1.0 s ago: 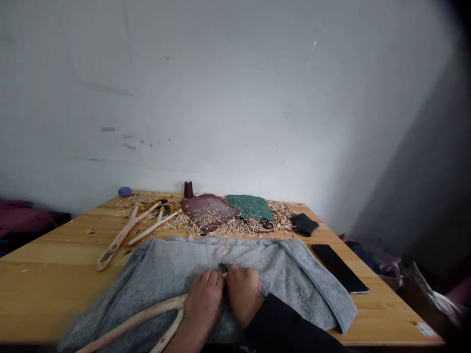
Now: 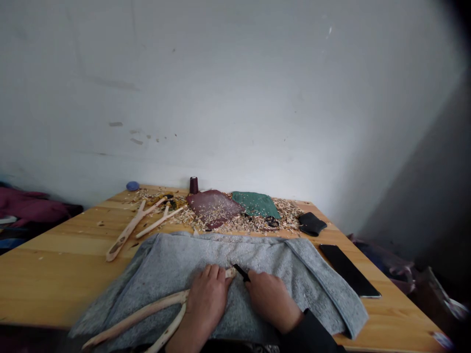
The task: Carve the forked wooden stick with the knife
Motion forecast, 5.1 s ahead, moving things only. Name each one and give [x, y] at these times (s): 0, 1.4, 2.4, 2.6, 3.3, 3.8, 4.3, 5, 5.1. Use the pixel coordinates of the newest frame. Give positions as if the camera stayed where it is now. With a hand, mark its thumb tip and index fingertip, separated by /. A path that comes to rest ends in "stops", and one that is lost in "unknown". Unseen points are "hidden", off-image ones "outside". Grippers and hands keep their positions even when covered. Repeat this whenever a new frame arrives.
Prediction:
large forked wooden stick: [181, 296] [181, 297] [183, 296] [183, 297] [175, 298] [163, 292] [177, 288] [167, 292] [167, 291]
black carving knife: [244, 275] [242, 275] [230, 268] [229, 268] [233, 265] [235, 264] [237, 265] [243, 272] [242, 272]
left hand: [227, 277]/[225, 279] [227, 281]/[226, 282] [219, 279]/[223, 282] [219, 282]/[224, 283] [213, 284]/[221, 275] [213, 272]/[219, 279] [224, 270]/[222, 272] stops
right hand: [251, 282]/[251, 285] [252, 282]/[249, 287] [245, 280]/[238, 285] [244, 279]/[237, 283] [245, 277]/[238, 279] [246, 276]/[240, 277] [247, 274]/[242, 275] [250, 279]/[248, 279] [251, 280]/[247, 279]

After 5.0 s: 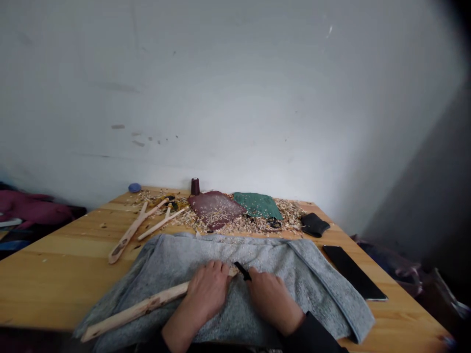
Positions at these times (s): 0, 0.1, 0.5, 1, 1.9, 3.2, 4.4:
large forked wooden stick: [169, 294] [169, 294] [169, 295] [171, 300] [170, 298] [171, 299] [175, 305]
black carving knife: [245, 274] [245, 274] [243, 274] [234, 265] [243, 274] [235, 270] [231, 263]
right hand: [253, 282]/[250, 281] [253, 283]/[250, 281] [255, 283]/[249, 283] [246, 273]/[241, 277] [259, 284]/[250, 284] [250, 282]/[245, 282] [245, 275]/[241, 277]

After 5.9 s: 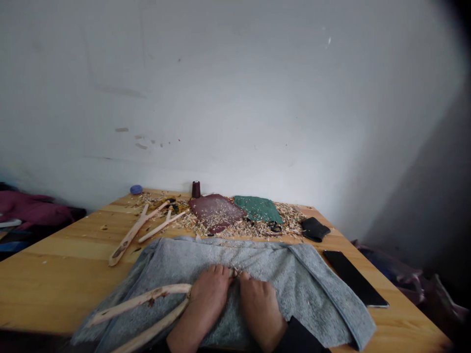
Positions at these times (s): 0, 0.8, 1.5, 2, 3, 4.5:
black carving knife: [238, 276] [234, 269] [243, 273] [241, 275] [231, 267] [244, 275]
right hand: [252, 288]/[245, 285] [246, 276]/[240, 278] [257, 285]/[249, 284] [257, 287]/[246, 286] [245, 276]/[239, 278] [256, 285]/[249, 283]

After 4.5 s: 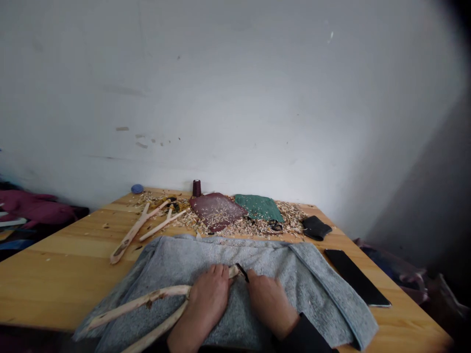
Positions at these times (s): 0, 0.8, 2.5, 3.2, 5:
black carving knife: [244, 274] [238, 269] [240, 271] [243, 267] [239, 265]
right hand: [256, 284]/[249, 282] [249, 278]/[244, 280] [250, 281]/[244, 280] [249, 274]/[247, 275] [246, 272]/[244, 272]

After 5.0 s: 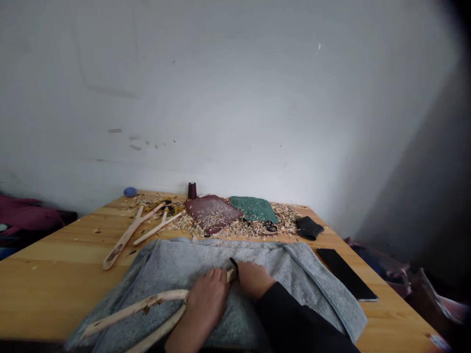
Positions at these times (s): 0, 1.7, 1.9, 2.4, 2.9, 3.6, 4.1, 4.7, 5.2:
large forked wooden stick: [181, 295] [176, 313] stops
black carving knife: [235, 266] hidden [243, 276] [240, 278] [237, 274] stops

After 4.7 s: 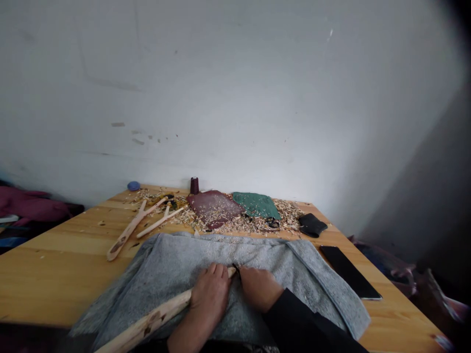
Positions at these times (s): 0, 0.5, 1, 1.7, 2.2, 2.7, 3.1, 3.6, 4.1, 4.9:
large forked wooden stick: [175, 304] [175, 302] [174, 303] [175, 303] [175, 303] [176, 303] [179, 300] [180, 301] [183, 293] [183, 287]
black carving knife: [238, 271] [239, 269] [239, 271] [239, 272] [232, 268] [236, 273] [232, 268] [230, 263] [246, 266] [239, 269]

